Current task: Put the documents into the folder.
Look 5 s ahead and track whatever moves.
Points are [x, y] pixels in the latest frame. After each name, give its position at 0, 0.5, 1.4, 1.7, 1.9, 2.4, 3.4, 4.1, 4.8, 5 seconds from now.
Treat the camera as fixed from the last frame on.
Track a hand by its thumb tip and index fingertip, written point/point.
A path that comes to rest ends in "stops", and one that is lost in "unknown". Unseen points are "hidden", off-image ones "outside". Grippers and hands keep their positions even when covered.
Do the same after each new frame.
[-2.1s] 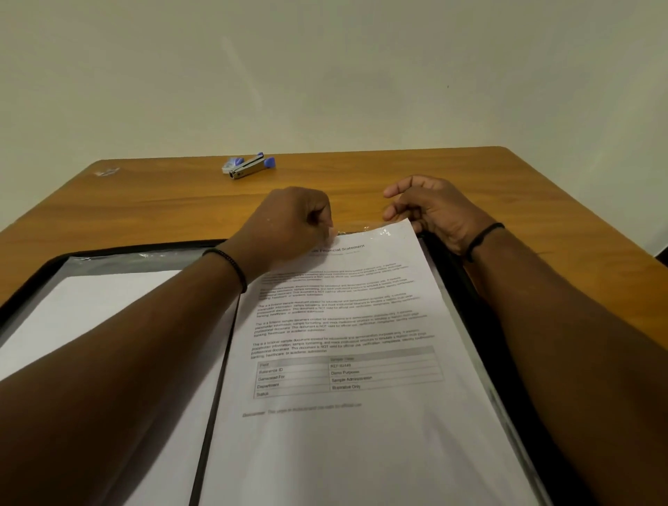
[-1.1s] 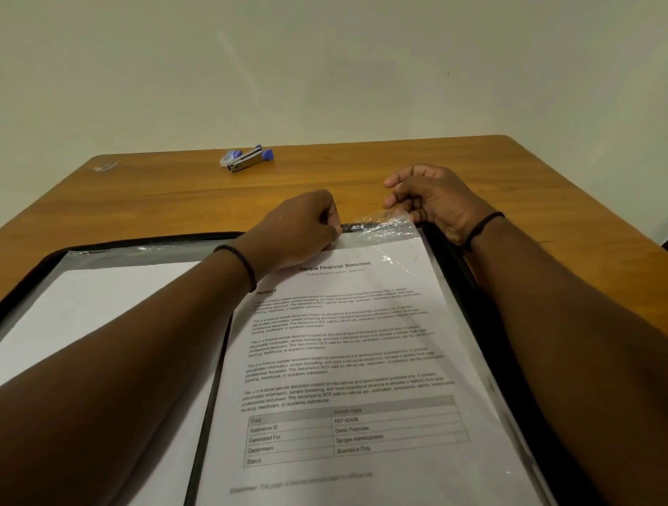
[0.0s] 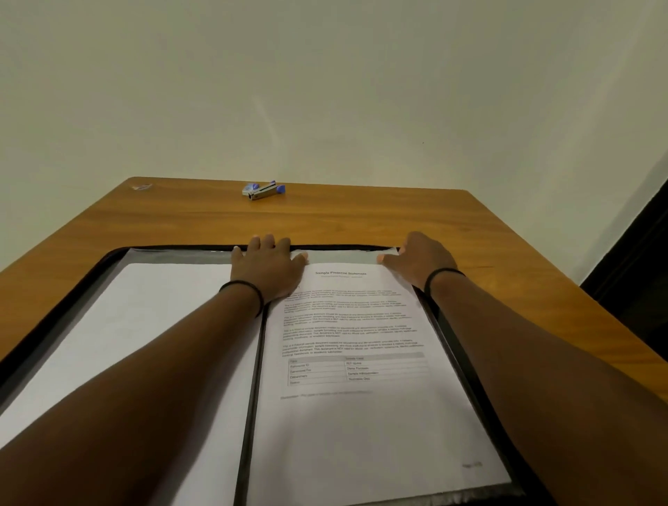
black zip folder: [258, 349] [258, 349] [258, 349] [258, 349] [258, 349] [258, 349] [258, 349] [301, 263] stops
printed white document: [357, 353] [346, 313] [345, 280] [344, 272] [338, 267] [168, 272] [207, 268] stops
left hand: [303, 254]/[288, 246] [302, 227]/[291, 224] [309, 242]/[304, 228] [287, 256]/[275, 241] [242, 251]/[233, 242] [86, 185]/[160, 230] [312, 270]/[298, 255] [338, 253]/[319, 238] [244, 226]/[246, 244] [190, 202]/[223, 235]
right hand: [379, 253]/[402, 253] [374, 225]/[386, 230] [374, 223]/[387, 221] [379, 243]/[401, 252] [375, 251]/[375, 253] [152, 208]/[158, 234] [345, 271]/[396, 259] [380, 260]/[419, 242] [346, 263]/[345, 226] [214, 258]/[209, 230]

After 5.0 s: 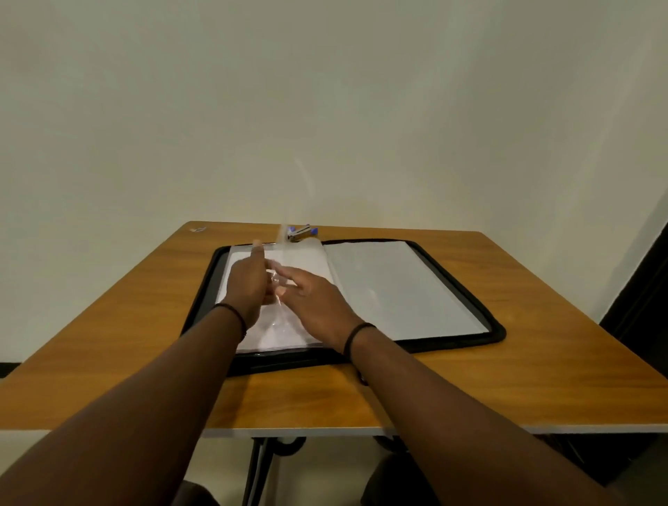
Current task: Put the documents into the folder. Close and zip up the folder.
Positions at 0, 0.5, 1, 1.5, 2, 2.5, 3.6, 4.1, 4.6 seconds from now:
black zip folder: [334, 290] [334, 290] [334, 290] [334, 290] [332, 295] [355, 271] [366, 276] [350, 276] [349, 278]
left hand: [258, 243]/[281, 269] [253, 288]/[247, 300] [275, 284]/[260, 264] [276, 286]/[264, 268] [223, 297]/[200, 318] [287, 184]/[307, 198] [325, 284]/[317, 272] [280, 329]/[285, 327] [272, 329]/[277, 327]
right hand: [281, 286]/[275, 264] [296, 308]/[298, 289] [285, 303]/[301, 284] [318, 281]/[326, 264] [290, 308]/[299, 289] [351, 204]/[328, 242] [421, 292]/[446, 303] [300, 309]/[315, 327] [291, 322]/[298, 324]

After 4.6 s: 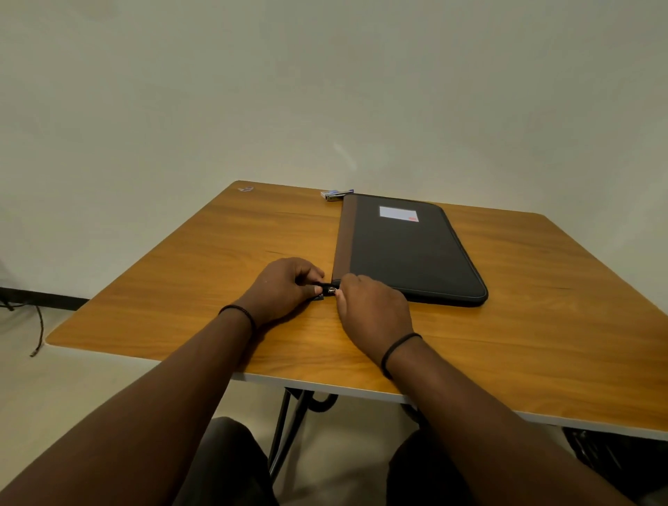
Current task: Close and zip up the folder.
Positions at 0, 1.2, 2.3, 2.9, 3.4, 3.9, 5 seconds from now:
black zip folder: [403, 245] [352, 246] [357, 247] [341, 251] [339, 254] [330, 253] [329, 261]
left hand: [316, 289]/[321, 289] [382, 309]/[370, 277] [324, 306]/[321, 283] [360, 282]/[361, 250] [422, 303]/[411, 263] [426, 282]/[417, 253] [427, 286]/[405, 277]
right hand: [337, 285]/[342, 288] [390, 310]/[404, 318] [430, 271]/[436, 284] [455, 280]/[458, 294] [463, 279]/[463, 287] [451, 248]/[456, 257] [438, 221]/[441, 231]

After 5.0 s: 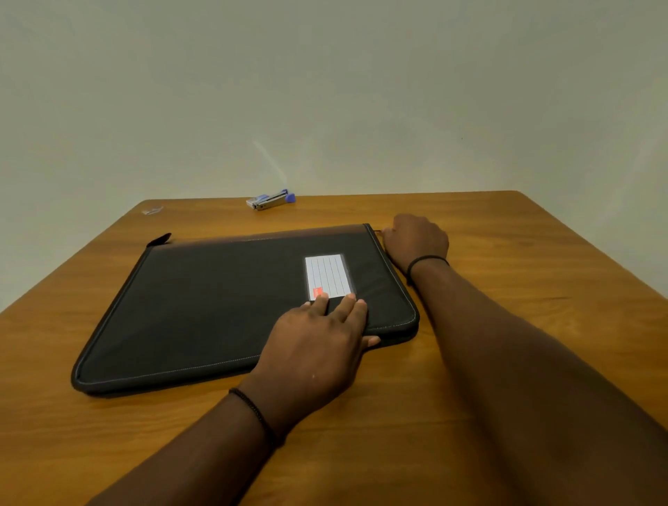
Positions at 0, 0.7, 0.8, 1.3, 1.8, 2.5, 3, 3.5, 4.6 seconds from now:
black zip folder: [250, 300] [246, 296] [244, 298] [265, 297] [329, 298] [363, 271] [375, 247] [380, 251] [380, 251]
left hand: [370, 336]/[346, 315] [322, 305]/[316, 315] [271, 301]/[259, 301] [207, 330]/[203, 303] [238, 307]/[216, 298] [317, 315]/[306, 276] [341, 285]/[327, 252] [271, 223]/[260, 199] [280, 205]/[269, 202]
right hand: [390, 223]/[397, 234] [390, 297]/[397, 292] [340, 333]/[350, 319] [272, 332]/[290, 342] [350, 310]/[399, 299] [371, 273]/[392, 249] [384, 248]/[398, 232] [314, 220]/[321, 207] [312, 221]/[318, 207]

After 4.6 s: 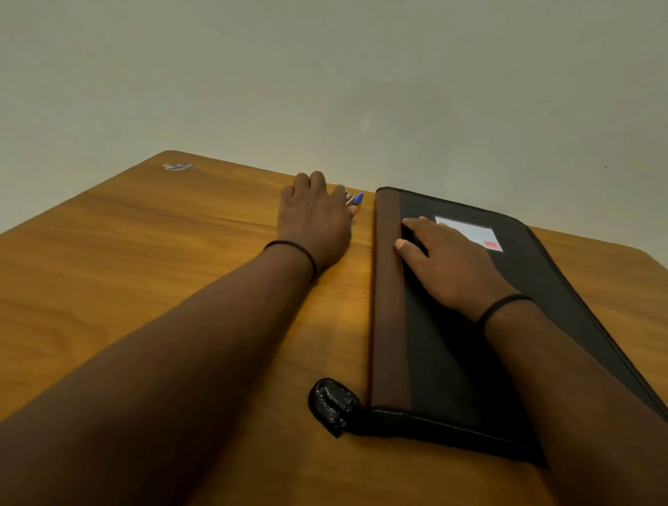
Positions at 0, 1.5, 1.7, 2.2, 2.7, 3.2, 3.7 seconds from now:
small blue and white staple box: hidden hidden [311, 225] [304, 202] [314, 193] stops
left hand: [351, 202]/[333, 193] [344, 206]/[325, 195] [322, 243]/[325, 215] [293, 204]/[307, 189] [312, 211]/[319, 192] [311, 214]/[308, 169] [331, 235]/[312, 187]
right hand: [398, 238]/[404, 218] [398, 236]/[403, 217] [399, 237]/[405, 219] [398, 236]/[404, 218] [398, 235]/[405, 216] [399, 235]/[405, 216] [409, 235]/[417, 246]

